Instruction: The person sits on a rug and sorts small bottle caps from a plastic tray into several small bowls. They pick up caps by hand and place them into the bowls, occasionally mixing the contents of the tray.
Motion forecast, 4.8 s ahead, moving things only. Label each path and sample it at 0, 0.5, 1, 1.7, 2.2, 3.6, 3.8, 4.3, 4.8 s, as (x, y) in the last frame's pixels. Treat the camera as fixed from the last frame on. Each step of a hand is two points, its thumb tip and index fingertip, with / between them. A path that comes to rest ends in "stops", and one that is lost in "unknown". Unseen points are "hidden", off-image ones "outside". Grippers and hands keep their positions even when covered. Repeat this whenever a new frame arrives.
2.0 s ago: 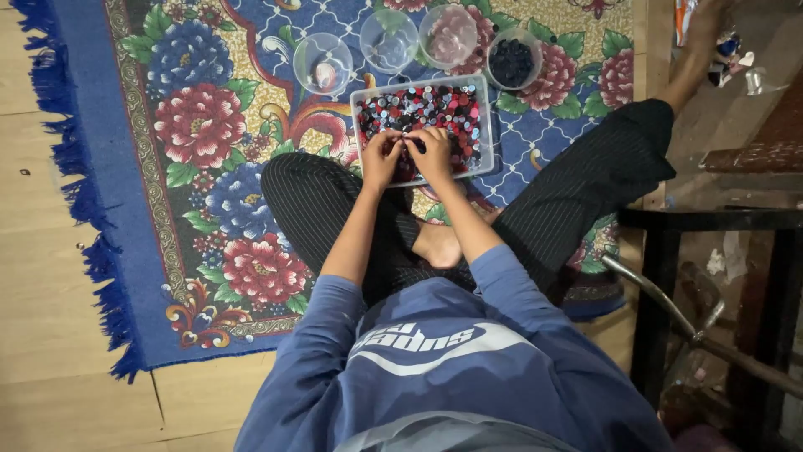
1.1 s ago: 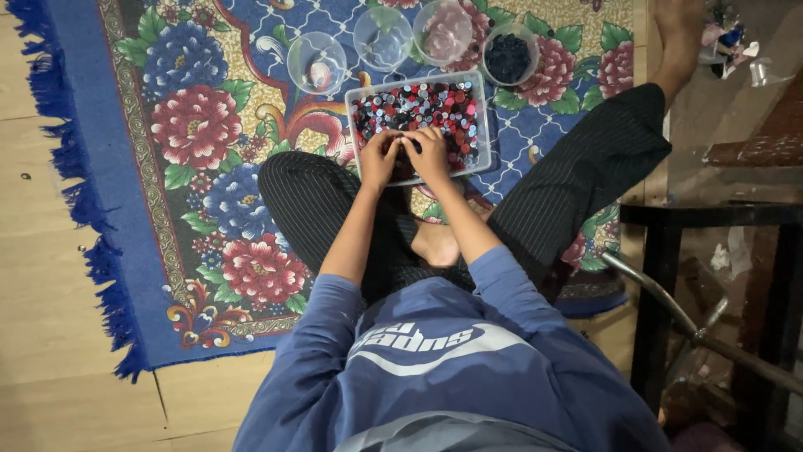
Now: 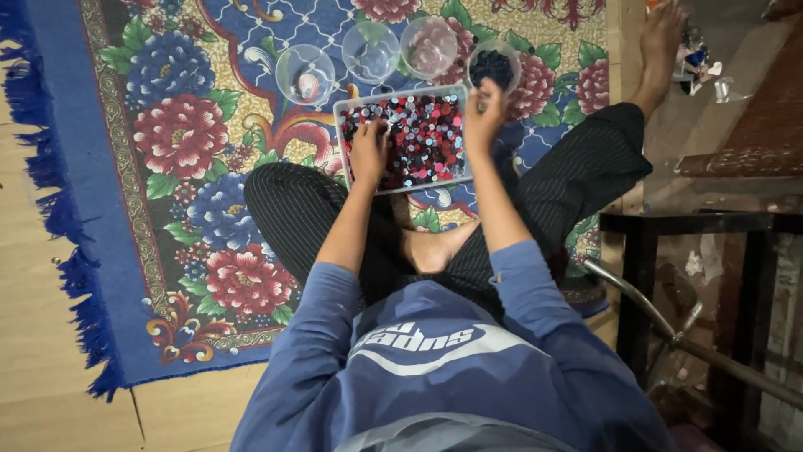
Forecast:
small dark cap: hidden hidden hidden (399, 149) (394, 152) (401, 148) (429, 124) hidden hidden
left hand: (387, 133)/(386, 126) (388, 152)/(388, 150) (388, 152)/(389, 150) (389, 152)/(389, 149) (394, 153)/(396, 149) (392, 141)/(389, 136) (393, 145)/(389, 139) (394, 147)/(388, 145) (399, 157)/(395, 151)
right hand: (473, 89)/(483, 79) (410, 130)/(415, 121) (412, 136)/(412, 132) (401, 149)/(402, 138) (393, 157)/(396, 144) (399, 150)/(403, 144) (427, 126)/(429, 123) (466, 97)/(476, 88) (403, 153)/(399, 148)

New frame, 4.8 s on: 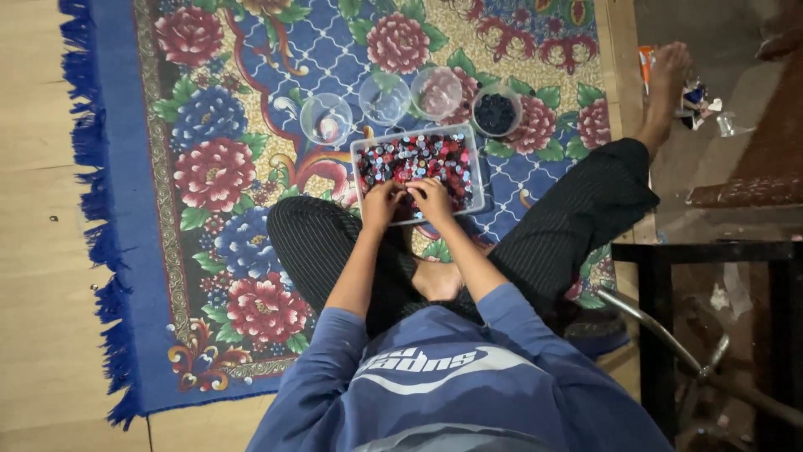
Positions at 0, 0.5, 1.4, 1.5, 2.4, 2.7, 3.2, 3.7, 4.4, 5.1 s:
small dark cap: (404, 187) (405, 188) (472, 140) (486, 119) hidden hidden hidden hidden hidden hidden
left hand: (406, 193)/(402, 188) (403, 194)/(403, 180) (404, 197)/(402, 192) (405, 196)/(403, 192) (416, 216)/(396, 180) (415, 215)/(399, 181) (388, 179)/(385, 165) (388, 181)/(389, 170) (391, 184)/(393, 172) (403, 170)/(392, 166)
right hand: (409, 190)/(406, 185) (407, 192)/(407, 187) (470, 138)/(471, 136) (482, 122)/(487, 120) (415, 208)/(435, 189) (400, 205)/(422, 192) (419, 162)/(427, 152) (435, 180)/(431, 163) (414, 185)/(416, 180) (414, 182)/(417, 179)

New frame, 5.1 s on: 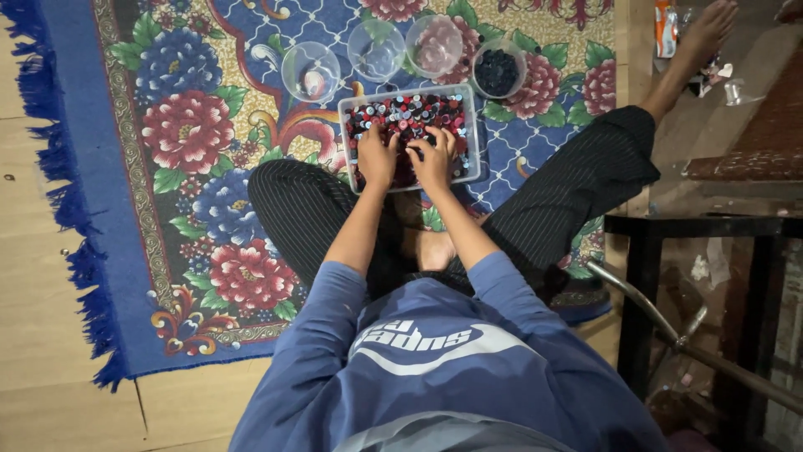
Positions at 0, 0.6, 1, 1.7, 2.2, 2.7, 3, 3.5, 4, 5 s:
small dark cap: hidden hidden hidden (420, 141) (462, 108) hidden hidden hidden hidden hidden
small dark cap: hidden hidden hidden hidden hidden (392, 148) (397, 150) (408, 145) (492, 74) hidden
left hand: (396, 136)/(384, 130) (395, 137)/(393, 131) (384, 147)/(383, 141) (378, 145)/(383, 137) (385, 147)/(387, 138) (395, 148)/(393, 140) (399, 151)/(397, 143) (396, 150)/(389, 142) (400, 151)/(390, 145) (403, 154)/(390, 147)
right hand: (408, 149)/(411, 146) (406, 150)/(410, 146) (405, 152)/(412, 148) (421, 141)/(420, 140) (463, 106)/(465, 105) (397, 149)/(401, 143) (400, 155)/(402, 146) (408, 150)/(407, 140) (483, 84)/(493, 69) (406, 152)/(403, 148)

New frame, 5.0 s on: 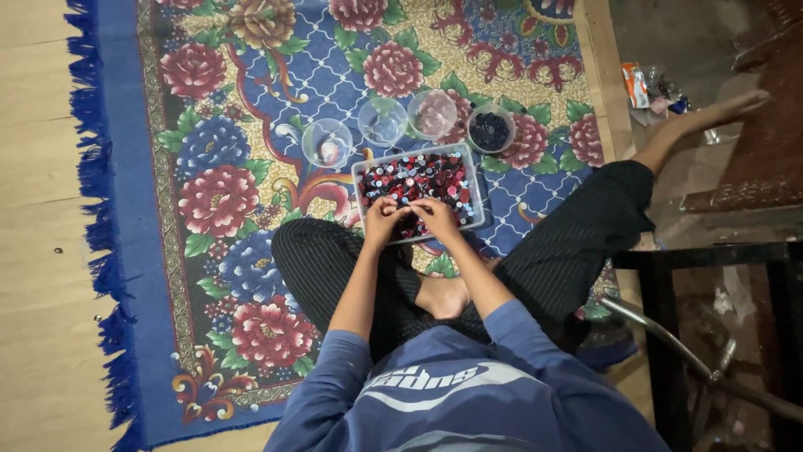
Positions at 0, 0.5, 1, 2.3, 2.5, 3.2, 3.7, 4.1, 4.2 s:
small dark cap: (410, 206) (411, 206) (410, 212) (407, 212) (409, 213) (411, 212) (430, 193) hidden hidden
right hand: (412, 206)/(409, 203) (412, 207)/(408, 203) (409, 210)/(409, 205) (405, 219)/(406, 206) (405, 218)/(407, 205) (409, 216)/(409, 206) (430, 193)/(430, 187) (454, 163)/(469, 145) (433, 182)/(438, 165)

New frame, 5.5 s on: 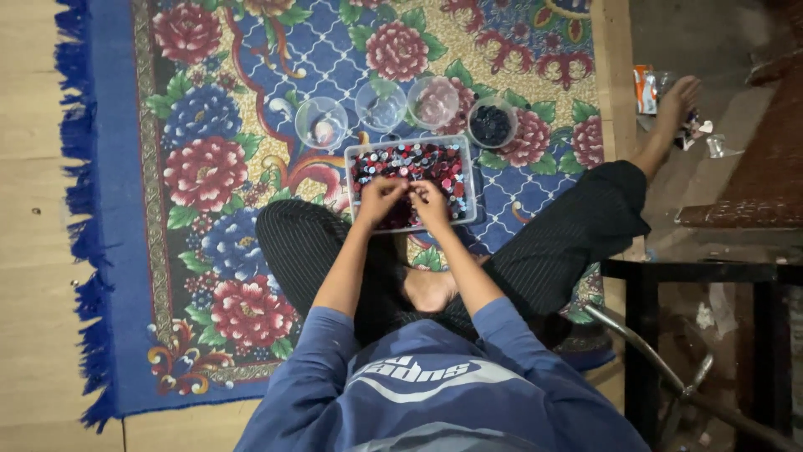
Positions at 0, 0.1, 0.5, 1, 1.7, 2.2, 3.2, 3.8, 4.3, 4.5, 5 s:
small dark cap: (410, 187) (412, 189) (421, 181) (500, 131) hidden hidden hidden hidden hidden hidden hidden
small dark cap: hidden hidden hidden hidden hidden hidden (397, 189) (409, 186) (475, 148) (487, 124) hidden
left hand: (409, 186)/(406, 182) (401, 174)/(391, 156) (412, 207)/(398, 171) (392, 196)/(389, 182) (387, 190)/(379, 179) (382, 189)/(381, 177) (394, 195)/(394, 182) (390, 189)/(393, 182) (394, 190)/(395, 186) (393, 189)/(396, 186) (401, 198)/(401, 190)
right hand: (413, 193)/(413, 182) (413, 193)/(413, 184) (421, 184)/(420, 177) (496, 132)/(506, 127) (419, 184)/(417, 178) (411, 186)/(408, 179) (394, 191)/(403, 185) (410, 187)/(409, 182) (474, 148)/(472, 148) (478, 125)/(495, 114) (406, 196)/(405, 189)

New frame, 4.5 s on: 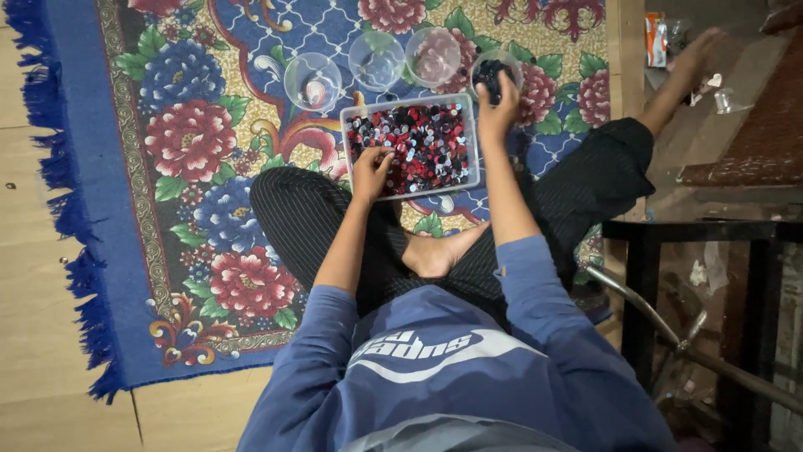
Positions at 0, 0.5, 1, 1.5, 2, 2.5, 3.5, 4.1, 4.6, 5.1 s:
small dark cap: hidden (404, 158) (425, 146) (483, 90) hidden hidden hidden hidden hidden hidden
small dark cap: hidden hidden hidden hidden hidden (402, 157) (420, 147) (420, 147) (467, 119) hidden
left hand: (391, 154)/(394, 151) (400, 163)/(400, 154) (386, 152)/(376, 146) (391, 154)/(384, 147) (390, 156)/(384, 148) (404, 160)/(401, 148) (401, 157)/(391, 143) (384, 148)/(387, 144) (381, 146)/(383, 144) (408, 163)/(384, 136)
right hand: (481, 82)/(500, 69) (404, 161)/(403, 154) (424, 146)/(424, 142) (476, 102)/(473, 97) (408, 152)/(403, 147) (404, 159)/(404, 155) (420, 148)/(419, 144) (420, 148)/(419, 144) (462, 117)/(466, 119) (430, 158)/(438, 135)

